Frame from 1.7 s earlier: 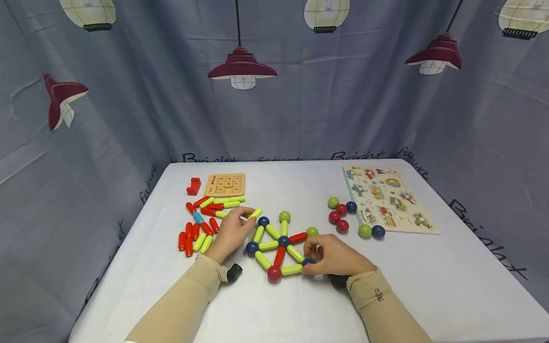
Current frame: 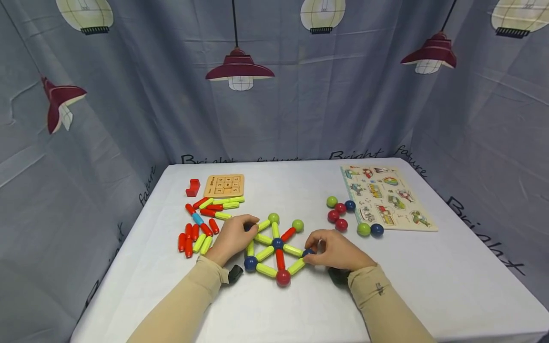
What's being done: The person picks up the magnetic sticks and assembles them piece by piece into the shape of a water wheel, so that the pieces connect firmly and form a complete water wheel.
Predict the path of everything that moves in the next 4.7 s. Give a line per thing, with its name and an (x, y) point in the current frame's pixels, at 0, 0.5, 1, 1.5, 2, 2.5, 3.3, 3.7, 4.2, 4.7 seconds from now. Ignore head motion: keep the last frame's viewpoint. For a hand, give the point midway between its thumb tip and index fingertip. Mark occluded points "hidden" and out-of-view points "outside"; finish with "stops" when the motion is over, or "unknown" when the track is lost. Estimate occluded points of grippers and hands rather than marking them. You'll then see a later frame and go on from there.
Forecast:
magnetic stick-and-ball wheel: (278, 244) (286, 240) (292, 237) (290, 238) (290, 238) (289, 238) (290, 236) (286, 238) (292, 240) (291, 239)
yellow-green magnetic stick: (262, 226) (271, 259) stops
yellow-green magnetic stick: (223, 216) (226, 218) (229, 219) (230, 213) (273, 203) (286, 213) (291, 216) (279, 218) (267, 233) (267, 233)
yellow-green magnetic stick: (231, 206) (231, 206) (231, 206) (231, 206) (231, 206) (231, 206) (231, 206) (231, 206) (231, 206) (251, 207)
left hand: (264, 225) (243, 214) (232, 219) (236, 217) (280, 205) (293, 214) (296, 214) (279, 216) (267, 218) (240, 212)
right hand: (310, 256) (320, 236) (325, 232) (323, 233) (323, 234) (323, 234) (323, 232) (318, 252) (325, 233) (323, 234)

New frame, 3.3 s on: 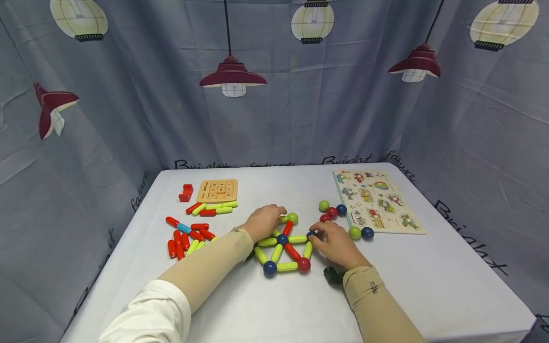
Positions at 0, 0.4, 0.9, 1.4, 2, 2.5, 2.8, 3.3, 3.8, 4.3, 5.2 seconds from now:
yellow-green magnetic stick: (283, 219) (271, 222) (258, 233) stops
yellow-green magnetic stick: (224, 210) (224, 210) (224, 210) (243, 210) (271, 212) (279, 220) (280, 220) (280, 222) (275, 223) (278, 221) (278, 219)
left hand: (289, 218) (272, 220) (259, 222) (233, 215) (278, 213) (284, 221) (283, 222) (283, 223) (278, 229) (283, 239) (227, 230)
right hand: (315, 235) (310, 255) (317, 236) stops

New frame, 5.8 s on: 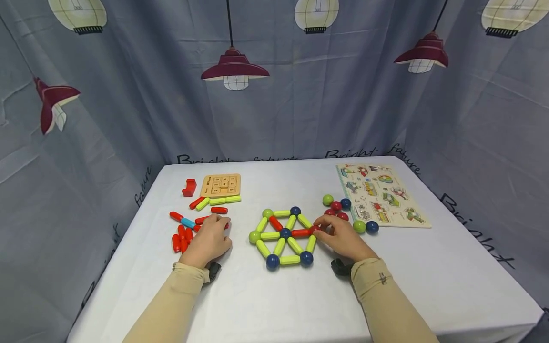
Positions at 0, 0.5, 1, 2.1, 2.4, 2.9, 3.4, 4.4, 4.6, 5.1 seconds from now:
red magnetic stick: hidden (226, 226) (269, 217) (284, 231) stops
red magnetic ball: hidden hidden (343, 218) (336, 222) (294, 214) (284, 218) stops
yellow-green magnetic stick: hidden hidden hidden hidden hidden hidden (225, 231) (251, 227) stops
left hand: (232, 231) (233, 227) (274, 218) (261, 235) (262, 236) (252, 230) (230, 232) (258, 225) (257, 225) (232, 235)
right hand: (318, 232) (319, 232) (318, 232) (343, 220) (304, 214) (306, 215) (320, 230) stops

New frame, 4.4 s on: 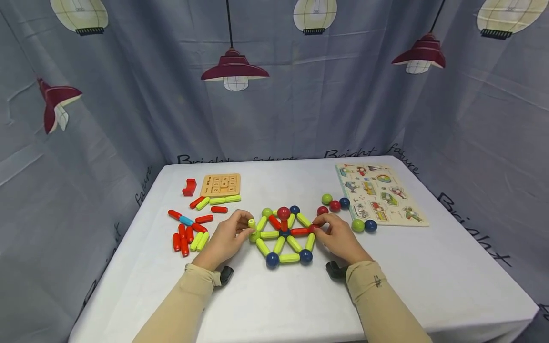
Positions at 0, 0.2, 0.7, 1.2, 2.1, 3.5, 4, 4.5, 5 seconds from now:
magnetic stick-and-ball wheel: (284, 233) (284, 233) (284, 233) (284, 233) (284, 233) (283, 246) stops
yellow-green magnetic stick: (251, 226) (273, 210) stops
red magnetic stick: hidden hidden (224, 234) (231, 226) (269, 215) (279, 210) stops
green magnetic ball: (358, 225) (358, 225) (358, 225) (358, 225) hidden (355, 220) (344, 227) (309, 204) (272, 199)
left hand: (257, 224) (257, 224) (233, 234) (239, 229) (277, 217) (261, 238) stops
right hand: (319, 229) (319, 229) (319, 229) (319, 229) (319, 229) (359, 216) (346, 228) (312, 203) (276, 194)

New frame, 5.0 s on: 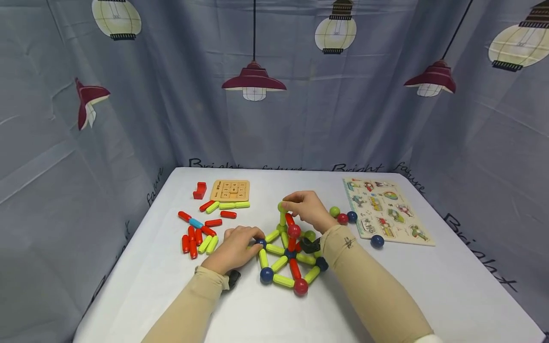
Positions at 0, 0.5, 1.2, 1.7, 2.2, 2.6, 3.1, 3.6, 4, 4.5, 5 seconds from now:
yellow-green magnetic stick: hidden hidden hidden hidden (242, 245) (255, 231) (273, 228) stops
red magnetic stick: (214, 223) (214, 223) (214, 223) (214, 223) (214, 223) (214, 223) (220, 224) (226, 226) (266, 223) (283, 231) (280, 223)
left hand: (269, 244) (269, 244) (269, 244) (268, 243) (247, 248) (258, 238) (246, 223) (232, 225) (270, 224) (286, 233) (285, 233)
right hand: (287, 202) (290, 205) (289, 201) (294, 199) (322, 253) (324, 261) (324, 260) (324, 259) (323, 259) (323, 259) (323, 253)

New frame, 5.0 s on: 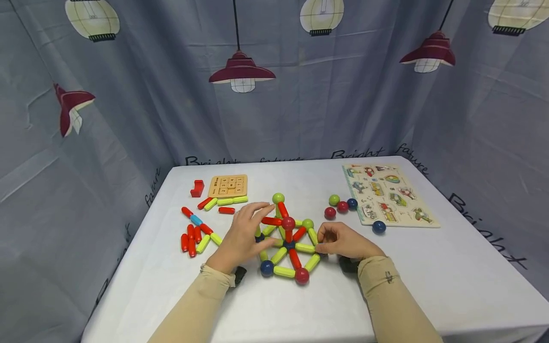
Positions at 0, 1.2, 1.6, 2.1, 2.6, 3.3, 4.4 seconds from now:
red magnetic ball: (330, 212) (328, 217) (317, 193) (267, 204) stops
green magnetic ball: (308, 225) (308, 225) (308, 225) (308, 225) (308, 225) (308, 225) (319, 246)
left hand: (281, 226) (259, 245) (258, 246) (258, 245) (258, 245) (258, 244) (238, 218)
right hand: (322, 244) (332, 217) (317, 195) (270, 204) (279, 207) (322, 198) (319, 244)

